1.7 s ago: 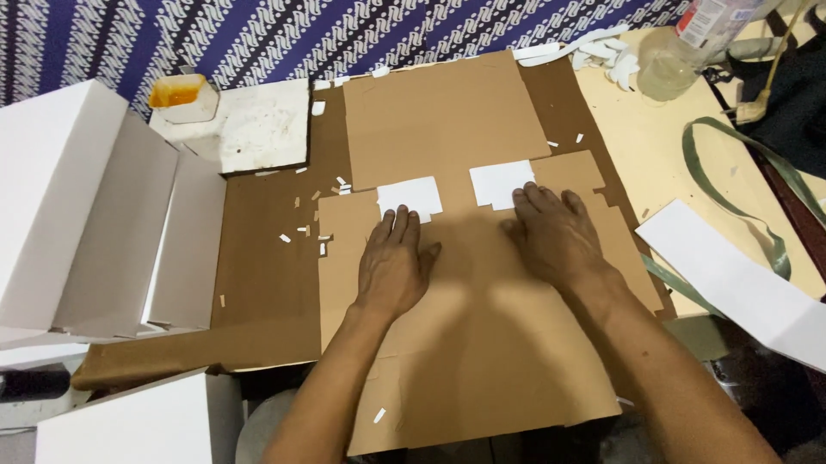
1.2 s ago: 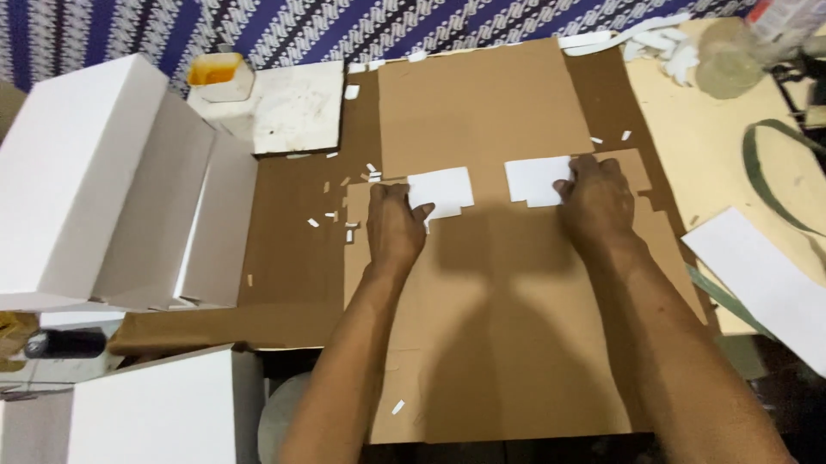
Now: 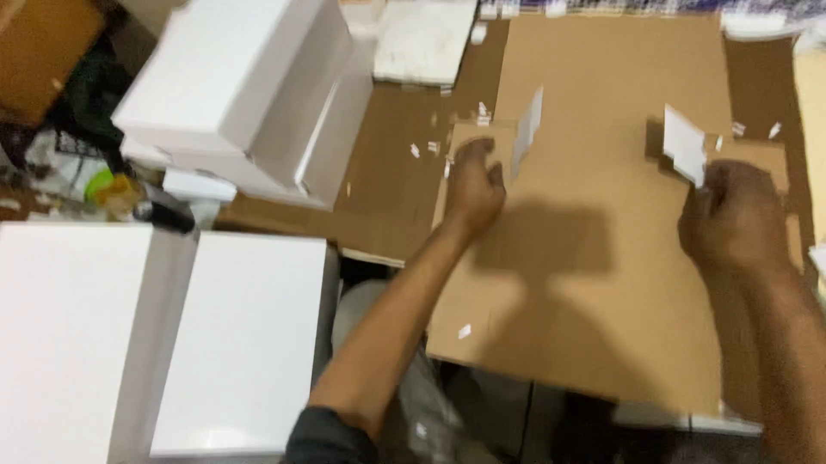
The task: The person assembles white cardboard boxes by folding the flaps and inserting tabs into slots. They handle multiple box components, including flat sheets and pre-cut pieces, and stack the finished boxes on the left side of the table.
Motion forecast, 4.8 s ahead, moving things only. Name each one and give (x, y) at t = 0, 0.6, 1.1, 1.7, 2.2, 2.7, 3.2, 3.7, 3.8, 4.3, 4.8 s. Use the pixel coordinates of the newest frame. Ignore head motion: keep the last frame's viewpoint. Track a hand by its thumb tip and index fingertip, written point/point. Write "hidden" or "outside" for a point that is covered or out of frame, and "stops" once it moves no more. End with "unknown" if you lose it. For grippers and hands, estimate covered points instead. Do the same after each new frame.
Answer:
die-cut cardboard box blank, brown inside and white outside: (604, 180) (613, 207) (607, 203) (615, 214) (605, 215) (606, 219) (609, 220) (617, 210) (615, 211) stops
left hand: (493, 167)/(491, 144) (473, 380)/(469, 309) (476, 378)/(443, 306) (449, 333)/(431, 307) (545, 369)/(565, 370) (500, 370)/(465, 330) (505, 381)/(470, 336) (512, 375)/(481, 333) (511, 377)/(480, 335) (511, 376)/(482, 348) (502, 368)/(487, 345)
right hand: (711, 197)/(713, 215) (741, 399)/(774, 352) (751, 374)/(763, 378) (795, 358)/outside (766, 360)/(787, 370) (674, 426)/(673, 350) (666, 428)/(713, 385) (669, 415)/(714, 409) (670, 416)/(712, 413) (671, 421)/(711, 415) (674, 415)/(707, 400)

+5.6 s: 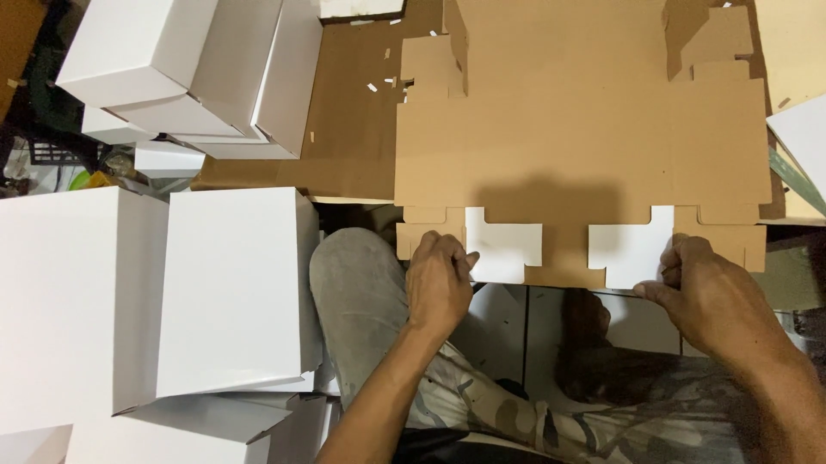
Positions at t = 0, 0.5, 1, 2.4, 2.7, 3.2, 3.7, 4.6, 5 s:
die-cut cardboard box blank, brown inside and white outside: (568, 103) (562, 108) (576, 105) (575, 118) (569, 127) (572, 117) (573, 92) (576, 79) (570, 75)
left hand: (457, 258)/(459, 268) (417, 260)/(418, 254) (474, 277)/(467, 242) (467, 266)/(438, 209) (480, 307)/(455, 212) (506, 283)/(483, 178) (513, 194)/(472, 122) (460, 98)/(426, 100) (579, 11)/outside
right hand: (638, 289)/(668, 281) (644, 292)/(671, 272) (674, 301)/(682, 285) (753, 263)/(729, 249) (742, 271)/(727, 297) (734, 251)/(730, 269) (681, 186)/(691, 198) (678, 108)/(706, 109) (675, 107)/(683, 111)

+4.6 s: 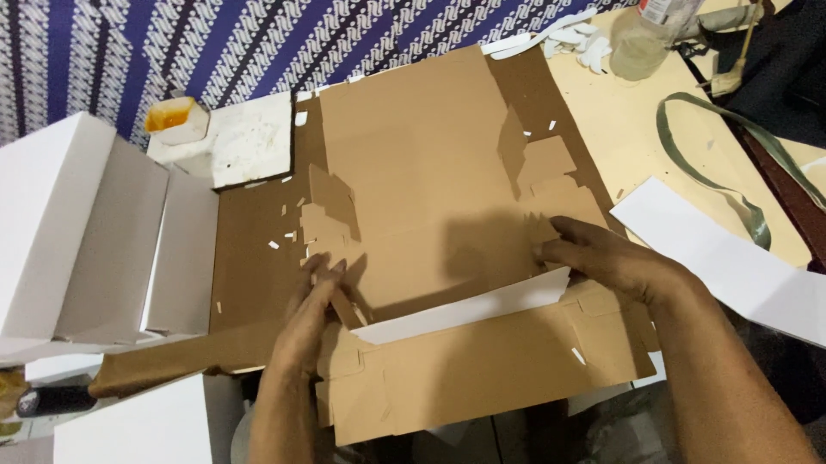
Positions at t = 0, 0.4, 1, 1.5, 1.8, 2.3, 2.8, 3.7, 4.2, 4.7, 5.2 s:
die-cut cardboard box blank, brown inside and white outside: (439, 226) (434, 221) (448, 224) (410, 209) (413, 216) (436, 216) (444, 214) (453, 211) (455, 216) (443, 227) (439, 229)
left hand: (340, 266)/(319, 256) (427, 168)/(423, 132) (503, 140)/(512, 121) (496, 192)/(525, 182) (500, 211)/(531, 211) (522, 227)/(543, 226) (538, 214)/(538, 168) (551, 233)/(567, 193) (541, 224)/(575, 193) (530, 304)/(536, 279) (534, 291)/(538, 296)
right hand: (520, 249)/(553, 225) (519, 245)/(539, 224) (556, 235)/(544, 250) (552, 232)/(539, 251) (556, 235)/(540, 250) (565, 247)/(553, 275) (555, 234)/(533, 245) (570, 236)/(561, 244) (569, 222)/(570, 258) (571, 224)/(584, 244) (558, 237)/(550, 243)

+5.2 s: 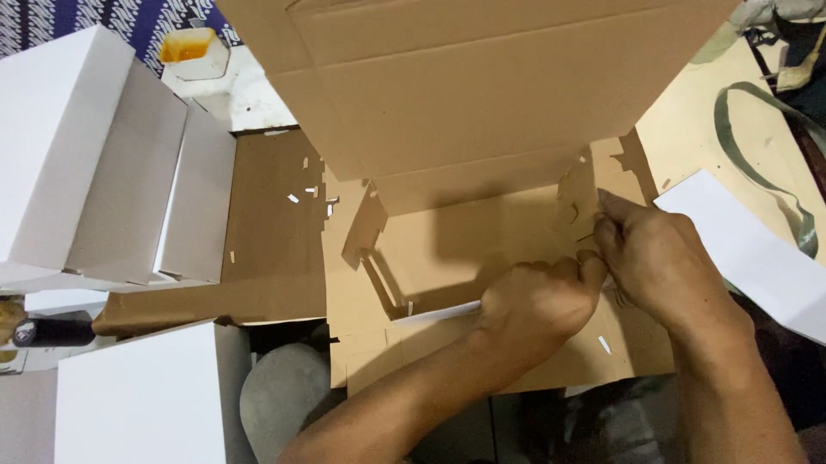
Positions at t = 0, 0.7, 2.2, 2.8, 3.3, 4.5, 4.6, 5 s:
die-cut cardboard box blank, brown inside and white outside: (475, 200) (469, 203) (476, 200) (464, 196) (464, 185) (478, 187) stops
left hand: (570, 274)/(575, 280) (386, 256)/(362, 214) (379, 275)/(389, 252) (385, 269)/(396, 241) (367, 235)/(345, 199) (443, 363)/(393, 279) (437, 349)/(401, 311) (420, 314)/(377, 263)
right hand: (606, 221)/(592, 226) (609, 222)/(606, 172) (394, 214)/(392, 193) (381, 285)/(399, 231) (415, 273)/(418, 229) (419, 270)/(411, 218) (418, 269)/(411, 219) (421, 277)/(408, 220)

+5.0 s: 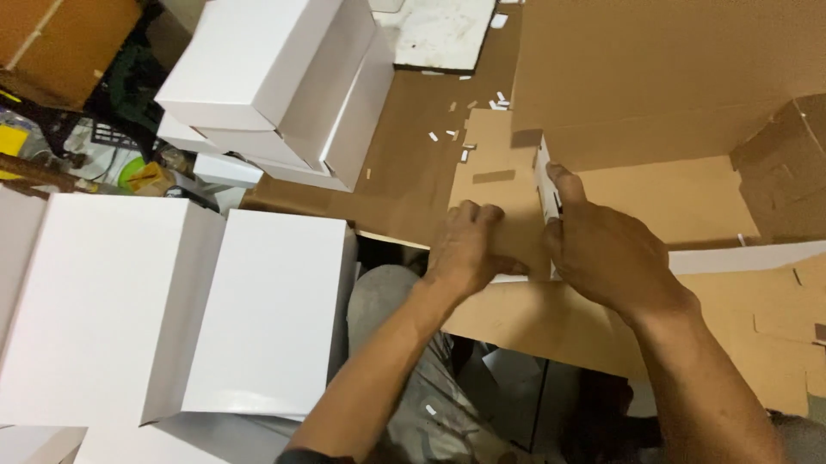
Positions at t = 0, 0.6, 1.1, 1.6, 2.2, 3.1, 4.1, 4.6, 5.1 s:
die-cut cardboard box blank, brown inside and white outside: (652, 162) (643, 162) (638, 164) (637, 163) (632, 162) (636, 164) stops
left hand: (528, 273)/(498, 216) (493, 194)/(477, 180) (506, 164)/(517, 156) (526, 145)/(540, 140) (534, 189)/(526, 156) (517, 255)/(511, 262) (516, 199)/(518, 171) (524, 170)/(544, 150) (538, 136)/(547, 168)
right hand: (564, 229)/(558, 176) (557, 220)/(559, 173) (559, 223)/(559, 176) (556, 220)/(552, 174) (561, 224)/(553, 174) (560, 221)/(556, 172) (553, 204)/(554, 170) stops

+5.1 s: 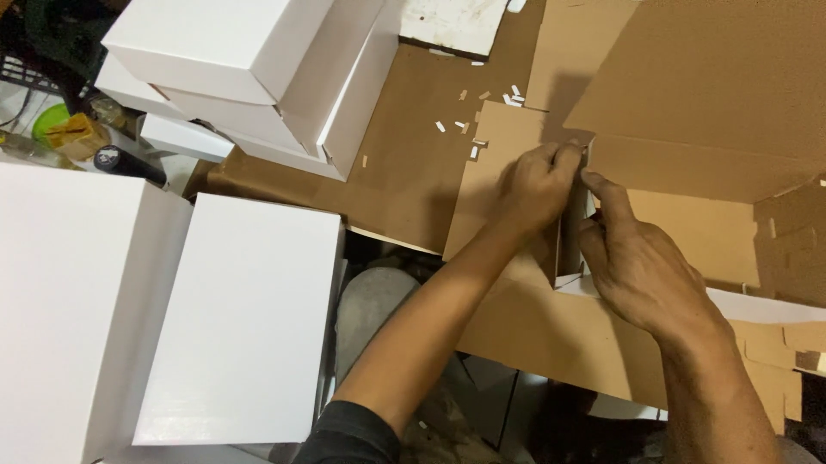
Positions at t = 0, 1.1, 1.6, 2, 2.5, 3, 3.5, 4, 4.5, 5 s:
die-cut cardboard box blank, brown inside and white outside: (678, 193) (685, 197) (687, 197) (690, 197) (693, 187) (699, 189) (729, 202) (717, 209) (732, 218) (736, 221)
left hand: (571, 144)/(570, 177) (571, 280)/(586, 222) (571, 280)/(565, 241) (567, 276)/(566, 243) (575, 303)/(604, 271) (601, 198)/(587, 181) (614, 173)/(598, 160) (602, 186)/(593, 168) (624, 173)/(629, 152) (640, 177)/(619, 158)
right hand: (591, 228)/(587, 182) (591, 224)/(589, 181) (589, 222)/(590, 180) (592, 222)/(587, 182) (595, 224)/(590, 188) (577, 246)/(583, 230) (617, 178)/(611, 163) (619, 175)/(625, 171) (616, 267)/(624, 301) (605, 289)/(591, 266)

